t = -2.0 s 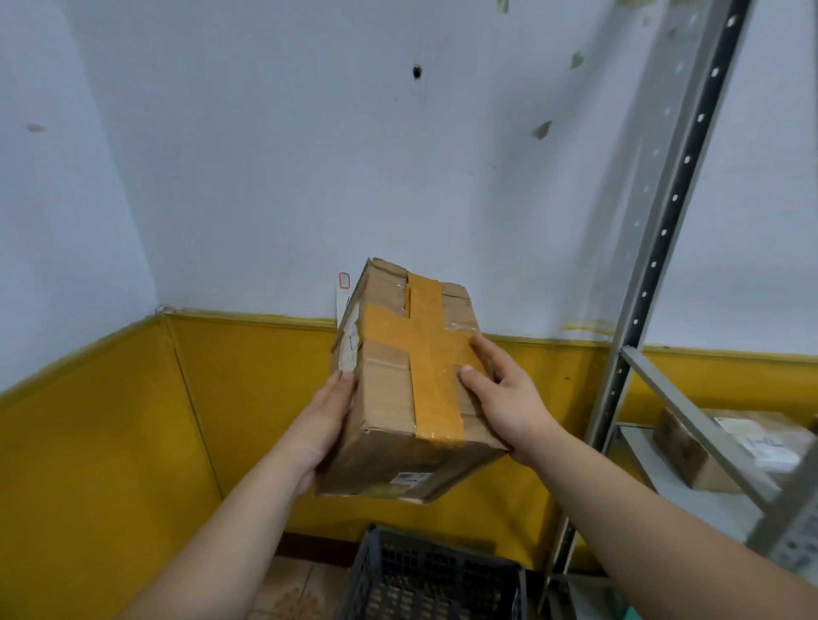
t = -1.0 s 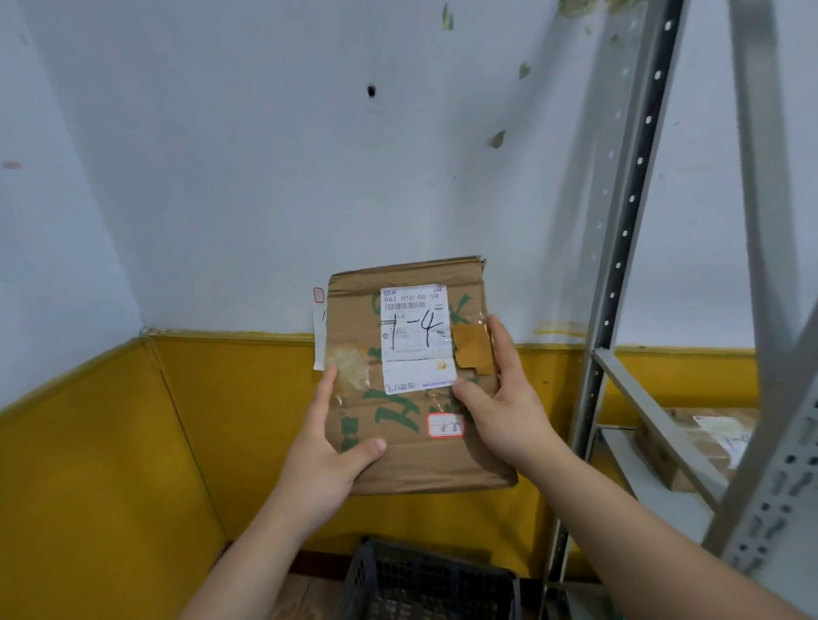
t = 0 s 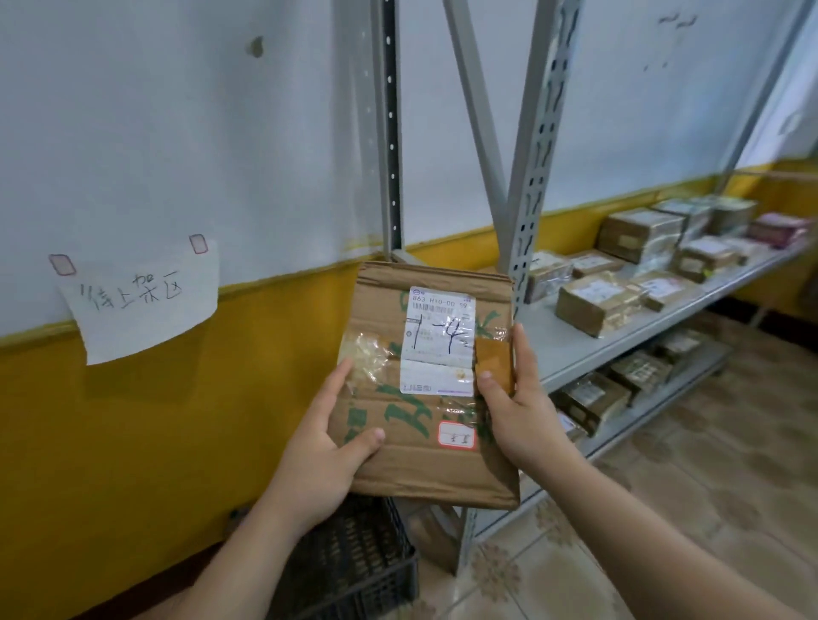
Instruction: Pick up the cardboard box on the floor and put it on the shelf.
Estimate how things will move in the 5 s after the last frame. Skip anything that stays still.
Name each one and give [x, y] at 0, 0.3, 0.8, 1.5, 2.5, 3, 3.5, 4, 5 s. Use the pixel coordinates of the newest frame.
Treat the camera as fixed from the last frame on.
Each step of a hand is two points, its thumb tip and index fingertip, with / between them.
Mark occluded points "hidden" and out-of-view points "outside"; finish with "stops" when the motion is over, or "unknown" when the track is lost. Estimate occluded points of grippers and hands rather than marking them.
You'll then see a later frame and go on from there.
large cardboard box with green print and orange tape: [428, 384] [555, 399] outside [741, 313] [563, 320] [549, 321] [545, 325] [542, 320] [538, 320]
left hand: [380, 426]/[353, 359] [499, 434]/[479, 361] [789, 419]/[777, 344] [705, 301]/[692, 266] [545, 312]/[519, 297] [538, 303]/[507, 289] [549, 306]/[516, 300] [527, 295]/[488, 290] [519, 299]/[490, 289]
right hand: [481, 365]/[521, 318] [607, 382]/[649, 334] outside [807, 297]/outside [578, 292]/[572, 279] [540, 280]/[531, 267] [522, 283]/[507, 274] [542, 281]/[530, 270] [534, 283]/[524, 266]

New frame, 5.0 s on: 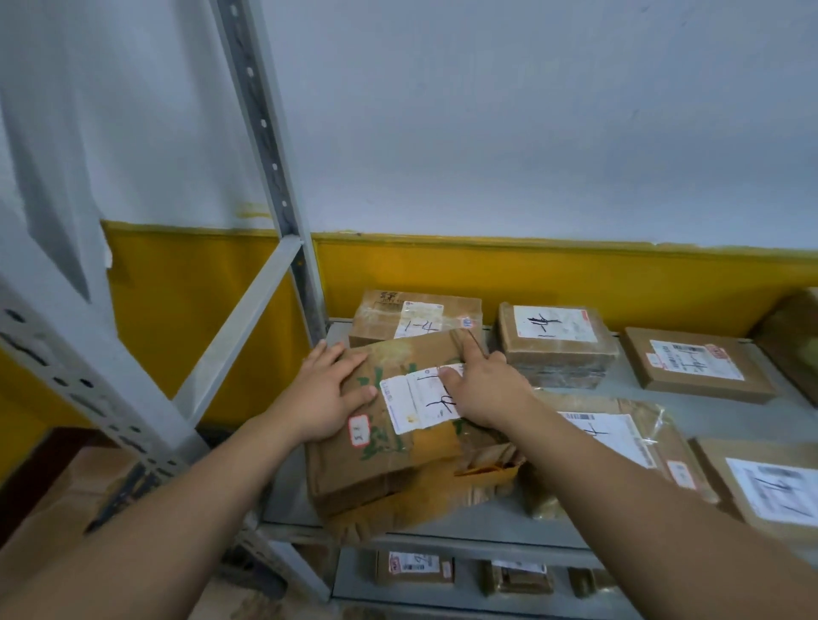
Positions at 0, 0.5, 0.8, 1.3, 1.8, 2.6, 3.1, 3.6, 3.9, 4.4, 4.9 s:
large cardboard box with green print and orange tape: [406, 428] [410, 428] [414, 428] [416, 425] [421, 424] [420, 431] [419, 423] [421, 420] [425, 418] [422, 426] [420, 423]
brown box with black characters and 1-4 label: [418, 317] [418, 317] [418, 317] [418, 317] [418, 317] [418, 317] [421, 327] [413, 336] [412, 341] [414, 326] [414, 320]
left hand: [375, 383]/[362, 343] [383, 378]/[364, 341] [380, 410]/[352, 367] [385, 396]/[371, 351] [388, 394]/[374, 349] [403, 367]/[387, 330] [414, 349]/[390, 322] [414, 348]/[390, 323] [414, 348]/[391, 326] [413, 348]/[388, 328] [397, 397]/[379, 356]
right hand: [444, 364]/[463, 327] [456, 377]/[476, 340] [435, 356]/[455, 323] [450, 359]/[473, 328] [456, 366]/[484, 338] [455, 362]/[486, 336] [465, 302]/[476, 298] [431, 309]/[442, 291] [425, 312]/[431, 294] [426, 302]/[438, 296] [449, 378]/[479, 340]

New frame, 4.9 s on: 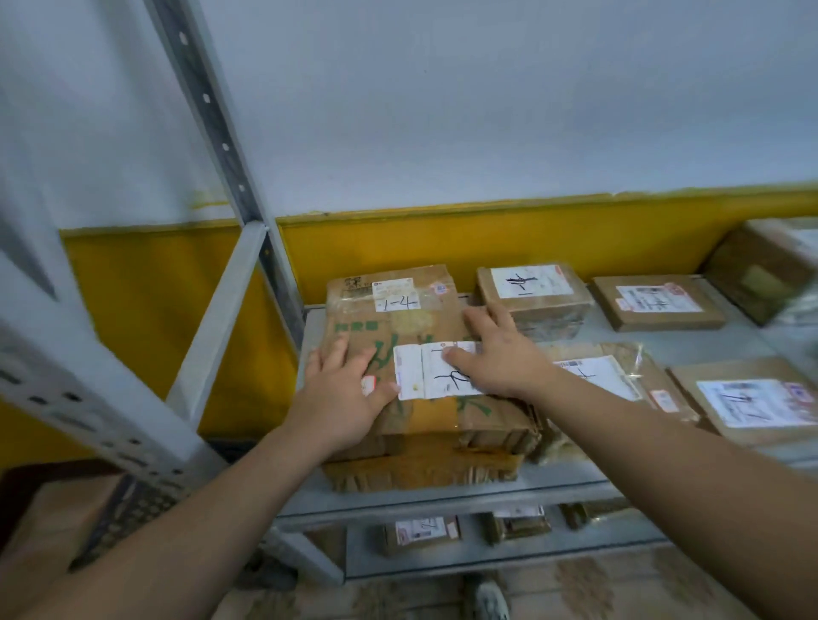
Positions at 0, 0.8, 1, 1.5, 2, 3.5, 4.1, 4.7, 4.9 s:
large cardboard box with green print and orange tape: [419, 396] [397, 400] [379, 404] stops
tape-wrapped box labeled 1-4: [613, 390] [613, 390] [613, 390] [591, 400] [587, 405] [594, 397] stops
left hand: [395, 374]/[368, 336] [400, 380]/[373, 337] [487, 385]/[460, 338] [609, 410]/[569, 359] [583, 419]/[541, 376] [531, 308]/[490, 289] [572, 320]/[539, 296] [669, 397]/[648, 356] [697, 401]/[669, 352]
right hand: [442, 348]/[464, 307] [478, 327]/[498, 305] [551, 337]/[563, 322] [607, 358]/[607, 328] [600, 367]/[597, 338] [541, 284]/[540, 261] [587, 285]/[582, 271] [766, 390]/[767, 374] [762, 392]/[760, 363]

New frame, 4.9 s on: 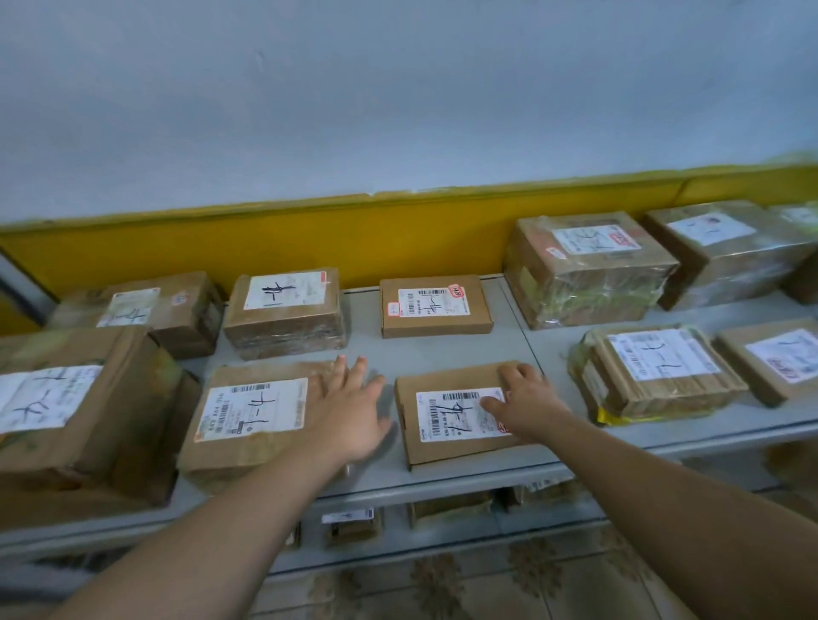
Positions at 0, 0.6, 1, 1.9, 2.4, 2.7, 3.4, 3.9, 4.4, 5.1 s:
small box with yellow tape labeled 1-5: [656, 371] [656, 371] [656, 371] [656, 371] [656, 371] [656, 371] [656, 371] [650, 372] [633, 372] [633, 380]
left hand: [391, 412]/[384, 361] [424, 454]/[406, 395] [430, 444]/[409, 390] [420, 320]/[397, 295] [393, 300]/[378, 274] [342, 302]/[324, 273] [455, 308]/[442, 281] [610, 375]/[598, 331] [653, 368]/[599, 328] [657, 369]/[615, 334]
right hand: [481, 398]/[501, 366] [472, 403]/[486, 361] [472, 399]/[486, 359] [442, 301]/[452, 279] [436, 301]/[445, 275] [431, 305]/[439, 279] [477, 284]/[487, 258] [680, 339]/[699, 316] [658, 338]/[662, 310] [690, 338]/[689, 314]

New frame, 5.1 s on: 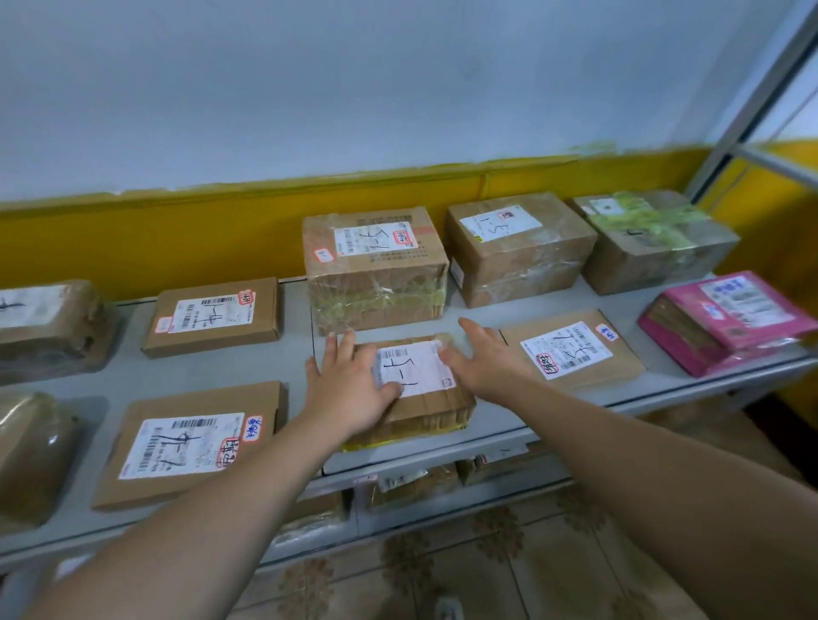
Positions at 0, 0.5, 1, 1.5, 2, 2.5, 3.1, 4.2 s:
small box with yellow tape labeled 1-5: [403, 387] [378, 390] stops
flat cardboard box labeled 1-5: [571, 352] [554, 358] [551, 358] [551, 365] [563, 362] stops
pink box: [725, 320] [725, 320] [725, 320] [725, 320] [725, 320] [725, 320] [696, 330] [647, 359]
left hand: [401, 378]/[376, 341] [505, 367]/[481, 329] [562, 377]/[520, 341] [552, 384]/[505, 352] [561, 371]/[527, 343] [662, 329]/[627, 300] [736, 326]/[676, 297] [664, 273]/[622, 250]
right hand: [439, 343]/[459, 315] [548, 330]/[557, 308] [567, 345]/[562, 312] [567, 353]/[562, 317] [590, 331]/[588, 298] [704, 290]/[706, 267] [729, 300]/[721, 275] [720, 237]/[715, 213]

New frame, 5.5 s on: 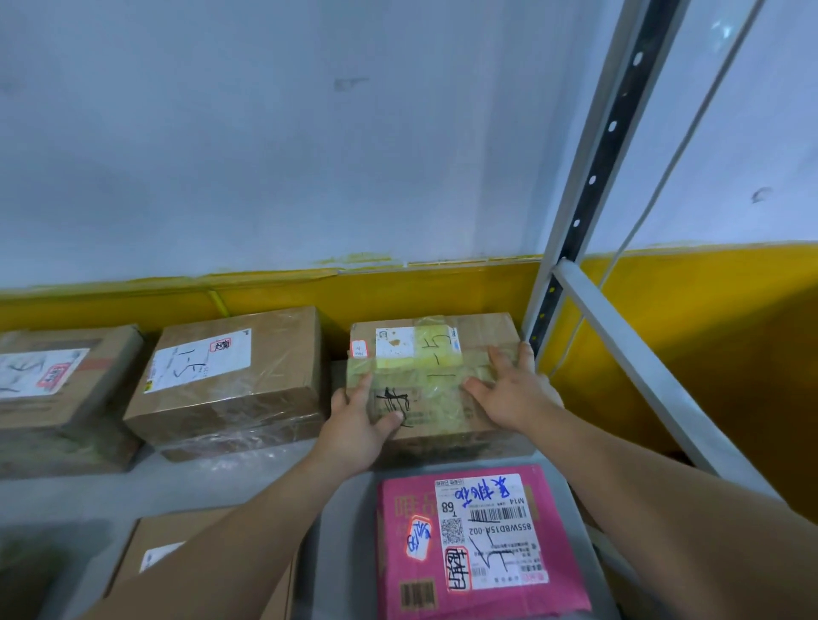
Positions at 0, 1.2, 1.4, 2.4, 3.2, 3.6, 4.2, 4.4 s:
cardboard box with yellow-green tape: [441, 384] [485, 369] stops
large tape-wrapped box with red stripe labeled 1-5: [58, 399] [58, 399] [58, 399] [58, 399] [58, 399] [62, 397] [76, 397] [73, 396]
left hand: [397, 409]/[364, 365] [197, 386]/[176, 359] [188, 378]/[169, 358] [176, 398]/[172, 373] [32, 399]/[24, 365] outside outside outside
right hand: [463, 375]/[490, 341] [277, 360]/[312, 328] [278, 365]/[307, 334] [269, 349]/[309, 321] [150, 345]/[197, 320] [59, 386]/[116, 352] [60, 379]/[106, 343] [65, 379]/[114, 344]

